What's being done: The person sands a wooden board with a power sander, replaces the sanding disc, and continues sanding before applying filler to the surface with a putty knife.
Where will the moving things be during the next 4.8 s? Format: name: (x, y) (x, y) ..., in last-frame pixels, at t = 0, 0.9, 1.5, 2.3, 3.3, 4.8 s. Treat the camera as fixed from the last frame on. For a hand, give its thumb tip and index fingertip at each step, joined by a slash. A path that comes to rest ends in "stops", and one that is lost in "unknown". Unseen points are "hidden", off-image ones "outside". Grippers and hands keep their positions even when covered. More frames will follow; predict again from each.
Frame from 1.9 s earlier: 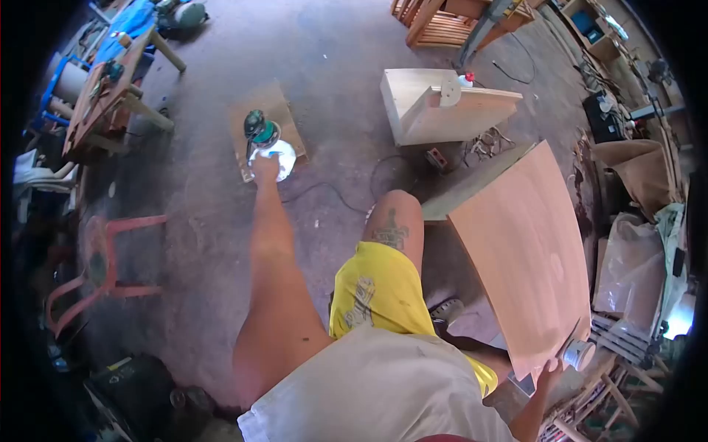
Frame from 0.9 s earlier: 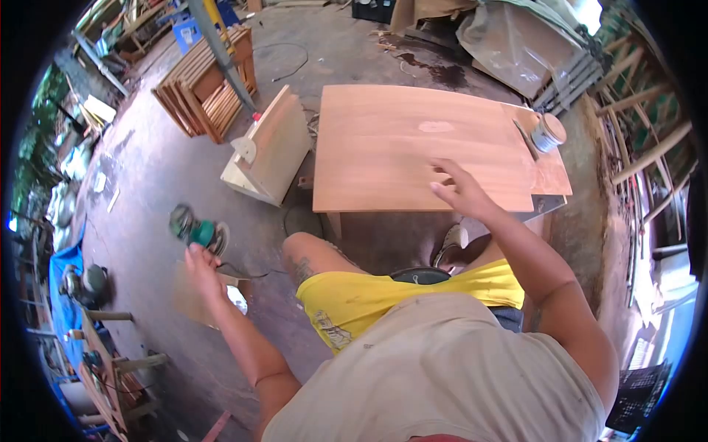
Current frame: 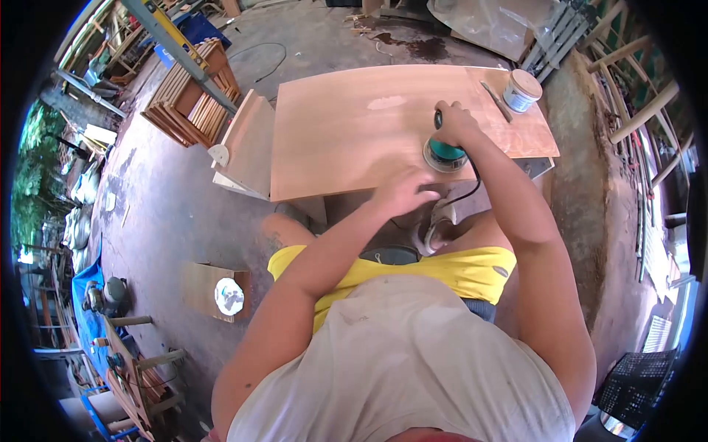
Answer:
teal orbital power sander: (446, 146) (471, 121) (473, 120) (351, 143) (293, 168) (273, 157)
left hand: (434, 198)/(426, 178) (408, 164)/(400, 142) (359, 158)/(346, 143) (360, 161)/(325, 138) (318, 168)/(301, 158) (295, 164)/(276, 149)
right hand: (437, 138)/(438, 110) (470, 108)/(475, 91) (472, 105)/(477, 90) (337, 136)/(338, 113) (281, 165)/(276, 144) (266, 153)/(256, 135)

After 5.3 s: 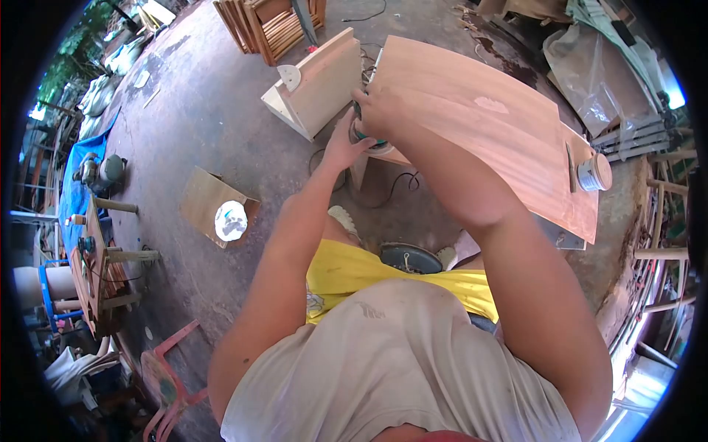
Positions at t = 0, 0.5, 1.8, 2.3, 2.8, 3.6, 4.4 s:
teal orbital power sander: (366, 128) (378, 137) (415, 143) (369, 127) (371, 122) (484, 162) (422, 144)
left hand: (371, 140)/(354, 113) (351, 165)/(335, 141) (434, 149)/(417, 134) (391, 136)/(371, 116) (393, 133)/(374, 108) (403, 170)/(388, 136) (415, 198)/(408, 178)
right hand: (363, 118)/(356, 95) (372, 127)/(365, 102) (410, 140)/(407, 118) (363, 123)/(359, 101) (368, 117)/(360, 90) (485, 150)/(493, 125) (415, 130)/(420, 105)

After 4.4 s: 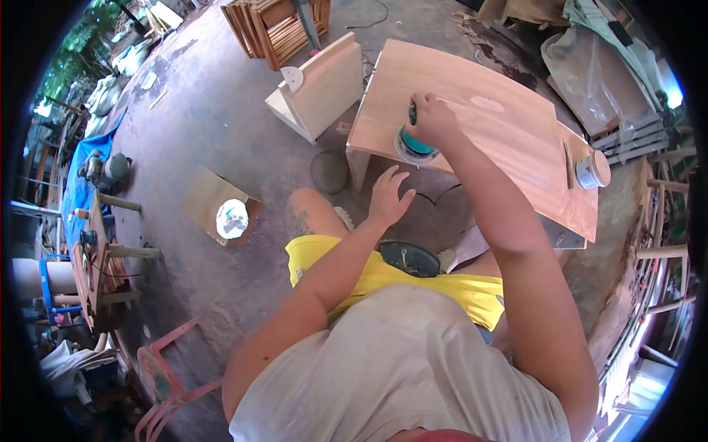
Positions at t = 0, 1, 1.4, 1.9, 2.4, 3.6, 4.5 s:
teal orbital power sander: (417, 138) (368, 120) (364, 125) (355, 121) (368, 118) (366, 118) (357, 122)
left hand: (411, 192)/(405, 173) (371, 154)/(365, 158) (372, 149)/(340, 124) (333, 146)/(315, 124) (340, 143)/(334, 120) (339, 141)/(329, 119) (334, 143)/(325, 119)
right hand: (411, 125)/(415, 101) (363, 105)/(361, 91) (360, 101)/(353, 87) (354, 108)/(343, 92) (366, 111)/(365, 94) (363, 113)/(361, 96) (357, 116)/(351, 98)

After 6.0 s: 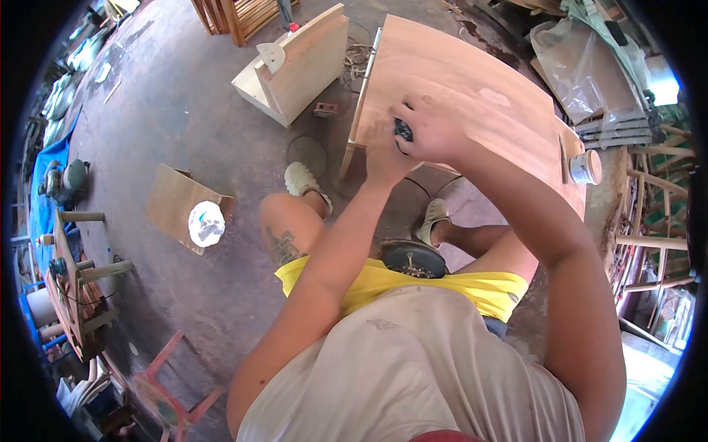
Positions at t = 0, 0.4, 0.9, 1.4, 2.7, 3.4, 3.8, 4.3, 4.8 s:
teal orbital power sander: (403, 138) (368, 93) (423, 107) (437, 123) (374, 79) (374, 87) (408, 89) (423, 119) (423, 139)
left hand: (423, 148)/(401, 119) (389, 107)/(370, 83) (436, 120)/(411, 93) (454, 138)/(437, 111) (353, 139)/(350, 134) (352, 142)/(354, 136) (346, 141)/(348, 133) (351, 134)/(351, 132) (361, 135)/(352, 141)
right hand: (404, 137)/(397, 114) (362, 87)/(354, 64) (420, 100)/(418, 78) (436, 117)/(436, 93) (369, 66)/(369, 45) (371, 74)/(371, 53) (409, 75)/(412, 53) (428, 112)/(430, 82) (431, 136)/(431, 103)

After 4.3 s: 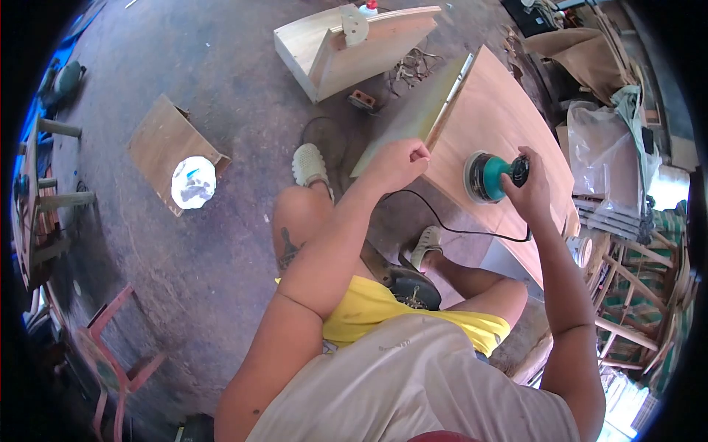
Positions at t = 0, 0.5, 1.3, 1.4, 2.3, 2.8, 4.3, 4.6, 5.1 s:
teal orbital power sander: (493, 177) (485, 195) (504, 221) (508, 222) (508, 233) (472, 223) (542, 228) stops
white sanding disc with holes: hidden hidden hidden hidden hidden (449, 230) (550, 279) stops
left hand: (426, 163)/(423, 158) (436, 169)/(423, 170) (448, 233)/(480, 202) (447, 234)/(480, 203) (501, 240)/(495, 222) (446, 220)/(466, 220) (548, 268)/(543, 248) (521, 267)/(513, 251) (539, 244)/(531, 229)
right hand: (505, 176)/(520, 150) (500, 201)/(516, 172) (537, 239)/(548, 223) (542, 242)/(551, 228) (533, 255)/(548, 236) (502, 266)/(523, 248) (561, 289)/(554, 273) (558, 292)/(556, 287) (550, 286)/(546, 283)

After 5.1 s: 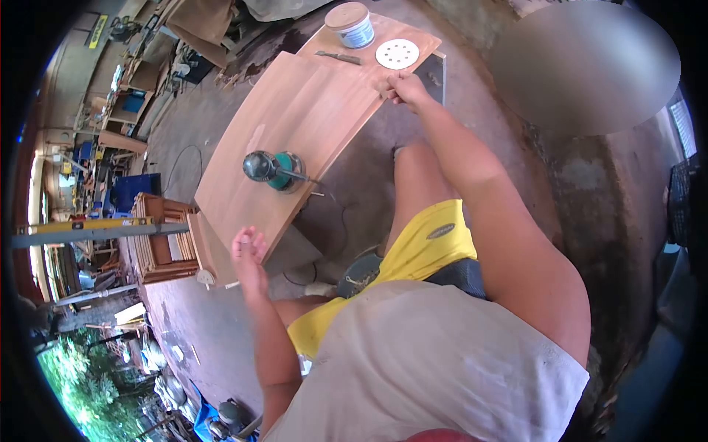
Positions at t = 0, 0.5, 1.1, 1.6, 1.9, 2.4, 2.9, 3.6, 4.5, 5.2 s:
teal orbital power sander: (274, 169) (274, 169) (274, 169) (274, 169) (274, 169) (274, 169) (274, 169) (274, 169) (261, 213) (259, 228)
pale yellow sanding disc with holes: hidden hidden (418, 71) (418, 71) (421, 85) (420, 86) (392, 37) outside (226, 267) (231, 248)
left hand: (242, 235)/(246, 228) (294, 74)/(294, 58) (338, 31)/(330, 26) (337, 30)/(329, 26) (335, 30)/(325, 26) (336, 30)/(326, 25) (338, 32)/(329, 26) (250, 33)/(258, 15) (216, 286)/(214, 266) (224, 268)/(222, 257)
right hand: (386, 79)/(386, 84) (390, 30)/(394, 28) (395, 33)/(393, 30) (423, 74)/(420, 72) (418, 92)/(412, 91) (414, 88)/(408, 87) (384, 33)/(392, 33) outside (251, 211)/(251, 188) (237, 222)/(241, 223)

